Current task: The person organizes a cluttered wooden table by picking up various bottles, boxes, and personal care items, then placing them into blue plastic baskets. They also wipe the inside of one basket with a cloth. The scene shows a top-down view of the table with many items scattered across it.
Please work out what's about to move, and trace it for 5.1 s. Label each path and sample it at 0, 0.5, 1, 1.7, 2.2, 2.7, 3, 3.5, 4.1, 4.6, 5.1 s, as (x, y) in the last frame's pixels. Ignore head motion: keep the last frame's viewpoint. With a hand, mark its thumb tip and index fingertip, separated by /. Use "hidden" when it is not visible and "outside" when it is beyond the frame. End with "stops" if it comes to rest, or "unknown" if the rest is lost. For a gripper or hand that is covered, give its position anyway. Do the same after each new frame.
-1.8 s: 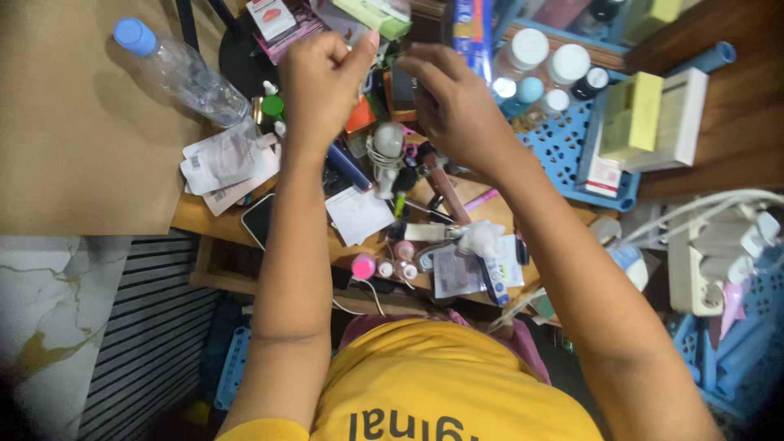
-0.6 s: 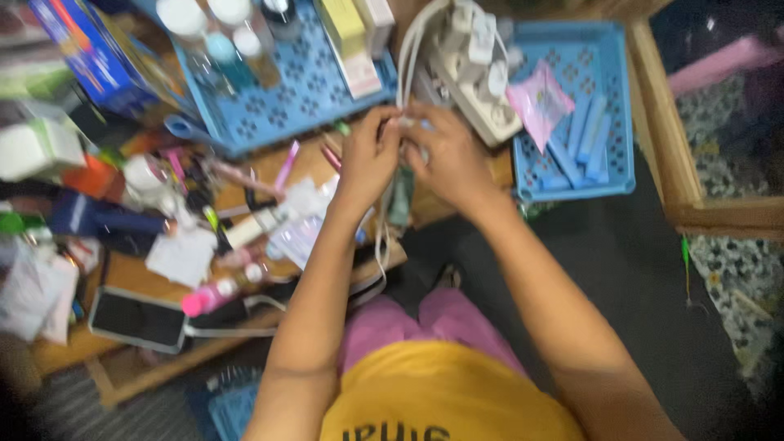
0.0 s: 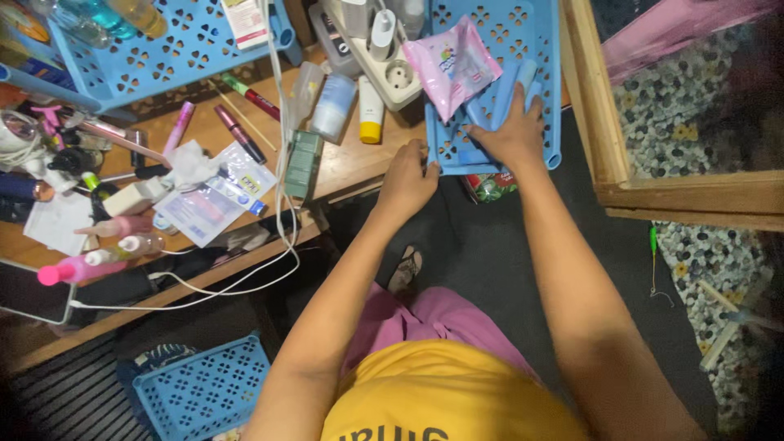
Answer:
blue perforated plastic basket: (492, 74) (492, 74) (492, 74) (492, 74) (492, 74) (492, 74) (492, 74) (492, 74) (492, 74) (492, 74) (470, 83)
pink baby wipes pack: (451, 66) (445, 66) (447, 70) (377, 112) (270, 126) (176, 170) (159, 159) (187, 154) stops
bunch of blue plastic tubes: (512, 92) (496, 74) (500, 58) (518, 92) (523, 65) (287, 163) (252, 141) (254, 102) (263, 120) (275, 111) (275, 111)
left hand: (435, 161)/(425, 145) (449, 119)/(438, 123) (454, 98)/(450, 96) (335, 144)/(346, 126) (196, 180)/(206, 145) (131, 236)/(130, 207) (159, 203)/(150, 191) (212, 202)/(180, 217) (217, 196)/(155, 212) (391, 167)/(382, 157) (427, 154)/(415, 157)
right hand: (469, 132)/(526, 82) (472, 128)/(528, 64) (478, 117)/(506, 52) (499, 103)/(509, 74) (483, 78)/(492, 31) (246, 214)/(222, 184) (190, 173)/(165, 143) (207, 140)/(180, 117) (184, 115)/(168, 85) (452, 127)/(448, 111) (468, 161)/(479, 149)

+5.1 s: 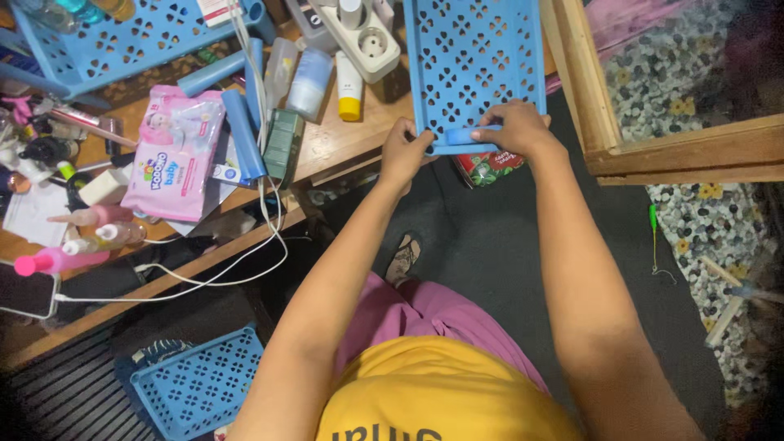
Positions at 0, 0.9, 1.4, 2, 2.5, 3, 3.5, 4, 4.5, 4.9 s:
blue perforated plastic basket: (475, 59) (413, 206) (145, 224) outside outside outside outside outside outside outside
pink baby wipes pack: (175, 153) (175, 153) (175, 153) (175, 153) (170, 153) (177, 132) (191, 166) (212, 145) (264, 65) (500, 6)
single blue plastic tube: (475, 135) (527, 72) (468, 57) stops
left hand: (432, 133)/(419, 137) (294, 211)/(303, 206) (95, 344)/(86, 303) outside outside outside outside outside outside outside
right hand: (476, 140)/(487, 127) (522, 80)/(531, 71) (495, 41)/(526, 20) (191, 168)/(195, 155) (118, 149)/(113, 140) (251, 85)/(246, 74) (185, 199)/(125, 150) (172, 158)/(117, 129) (172, 98)/(173, 85) (445, 45)/(465, 13)

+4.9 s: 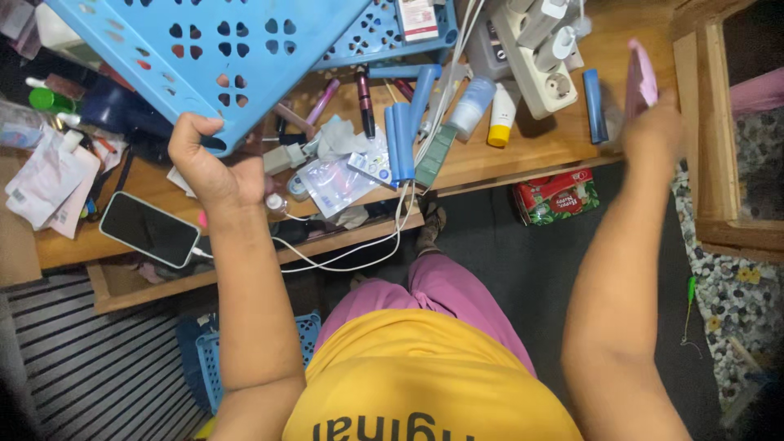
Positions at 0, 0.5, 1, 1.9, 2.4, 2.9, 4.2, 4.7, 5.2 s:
blue perforated plastic basket: (208, 31) (219, 42) (261, 67) (259, 87) (229, 131) (166, 163) (179, 166) (167, 180) (207, 161)
pink baby wipes pack: (639, 83) (595, 86) stops
crumpled white wipe: hidden hidden hidden (543, 82) (258, 115) (160, 225) (198, 218) (184, 193) (169, 180)
left hand: (210, 120)/(202, 80) (225, 139)/(213, 102) (257, 176)/(241, 144) (260, 221)/(248, 191) (231, 274)/(213, 232) (186, 312)/(170, 272) (217, 315)/(198, 284) (210, 314)/(189, 280) (225, 307)/(221, 282)
right hand: (634, 115)/(659, 94) (473, 76)/(474, 76) (460, 57)/(465, 62) (543, 63)/(536, 72) (287, 131)/(257, 123) (218, 238)/(176, 232) (264, 227)/(215, 215) (241, 221)/(188, 203) (221, 203)/(180, 196)

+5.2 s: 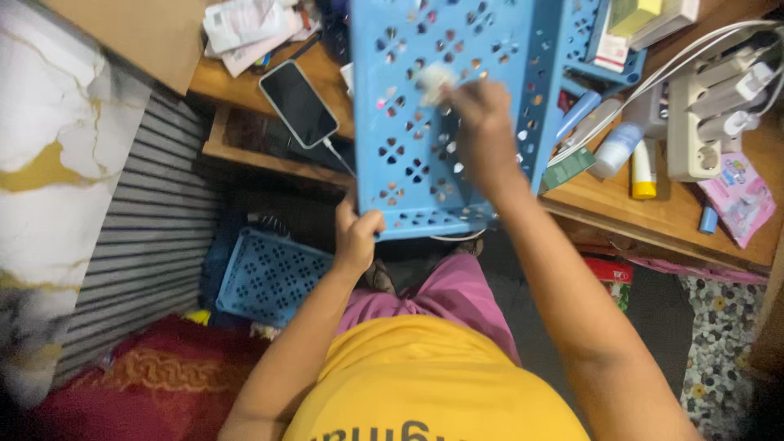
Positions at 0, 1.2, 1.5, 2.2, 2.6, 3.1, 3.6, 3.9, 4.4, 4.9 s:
blue perforated plastic basket: (453, 86) (478, 88) (497, 104) (508, 91) (497, 97) (486, 85) (439, 93) (427, 86) (381, 72) (369, 75)
crumpled white wipe: (434, 83) (404, 112) (409, 100) (394, 114) (382, 156) outside outside (500, 15) (457, 122) (426, 148)
left hand: (377, 215)/(385, 192) (374, 222)/(386, 200) (377, 221)/(389, 201) (379, 220)/(387, 183) (376, 221)/(382, 182) (376, 222)/(384, 185) (363, 221)/(364, 177) (367, 221)/(368, 182) (348, 214)/(339, 167) (341, 207)/(328, 165)
right hand: (453, 127)/(435, 101) (421, 153)/(404, 120) (423, 137)/(409, 111) (407, 143)/(389, 115) (390, 194)/(373, 152) (450, 17)/outside (531, 15)/outside (515, 48)/(516, 3) (465, 152)/(464, 126) (429, 160)/(439, 159)

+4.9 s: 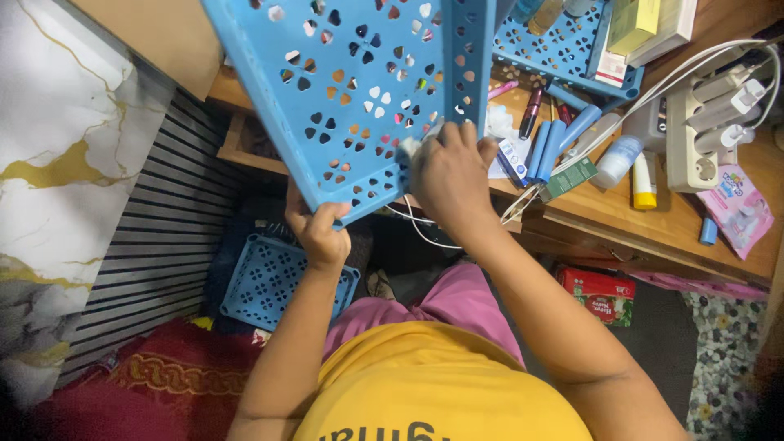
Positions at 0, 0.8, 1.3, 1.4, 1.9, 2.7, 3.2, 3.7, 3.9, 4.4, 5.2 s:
blue perforated plastic basket: (361, 74) (454, 86) (431, 85) (428, 81) (456, 85) (486, 97) (484, 107) (468, 109) (457, 104) (470, 119) (436, 97)
crumpled white wipe: (419, 145) (363, 53) (354, 188) (364, 195) (385, 161) (396, 103) (411, 53) (479, 7) (392, 47) outside (450, 33)
left hand: (336, 204)/(322, 162) (340, 178)/(358, 182) (329, 176)/(345, 161) (330, 176)/(350, 168) (348, 179)/(359, 160) (383, 196)/(390, 182) (385, 207)/(394, 198) (380, 214)/(390, 200) (369, 205)/(380, 194) (379, 214)/(385, 198) (358, 200)/(363, 181)
right hand: (421, 157)/(432, 156) (364, 110)/(348, 67) (383, 217)/(352, 203) (402, 209)/(372, 200) (406, 160)/(411, 153) (403, 126)/(398, 107) (408, 74)/(406, 52) (478, 19)/(486, 6) (402, 67)/(399, 47) outside outside

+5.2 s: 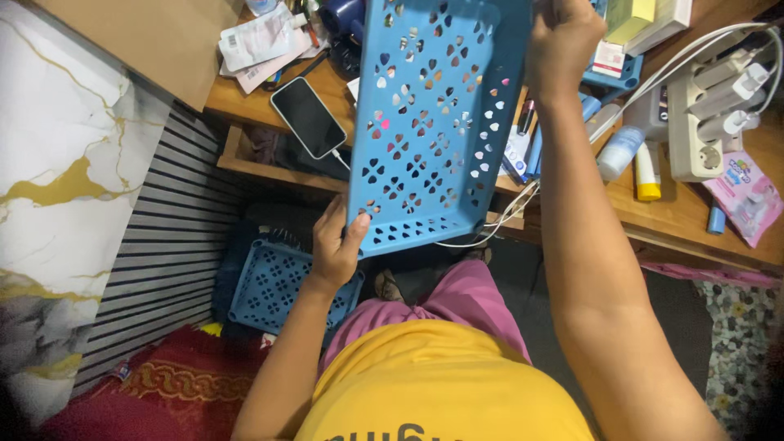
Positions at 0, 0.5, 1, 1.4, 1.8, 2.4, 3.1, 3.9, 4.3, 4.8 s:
blue perforated plastic basket: (435, 110) (350, 86) (317, 67) (331, 71) (359, 82) (460, 107) (418, 86) (504, 51) outside outside
crumpled white wipe: (446, 47) (459, 72) (486, 99) (405, 130) (432, 101) (368, 36) (341, 194) (564, 215) (590, 185) hidden
left hand: (363, 215)/(368, 196) (313, 191)/(314, 163) (273, 152)/(262, 119) (292, 154)/(278, 122) (322, 174)/(320, 143) (368, 193)/(386, 183) (338, 167)/(366, 154) (432, 132)/(428, 100) (571, 137)/(528, 89) outside
right hand: outside/(541, 3) (467, 90)/(468, 80) (482, 119)/(491, 109) (410, 159)/(402, 132) (427, 127)/(426, 118) (381, 26)/(384, 16) (366, 224)/(352, 215) (578, 195)/(567, 178) (613, 135)/(636, 109) outside/(782, 60)

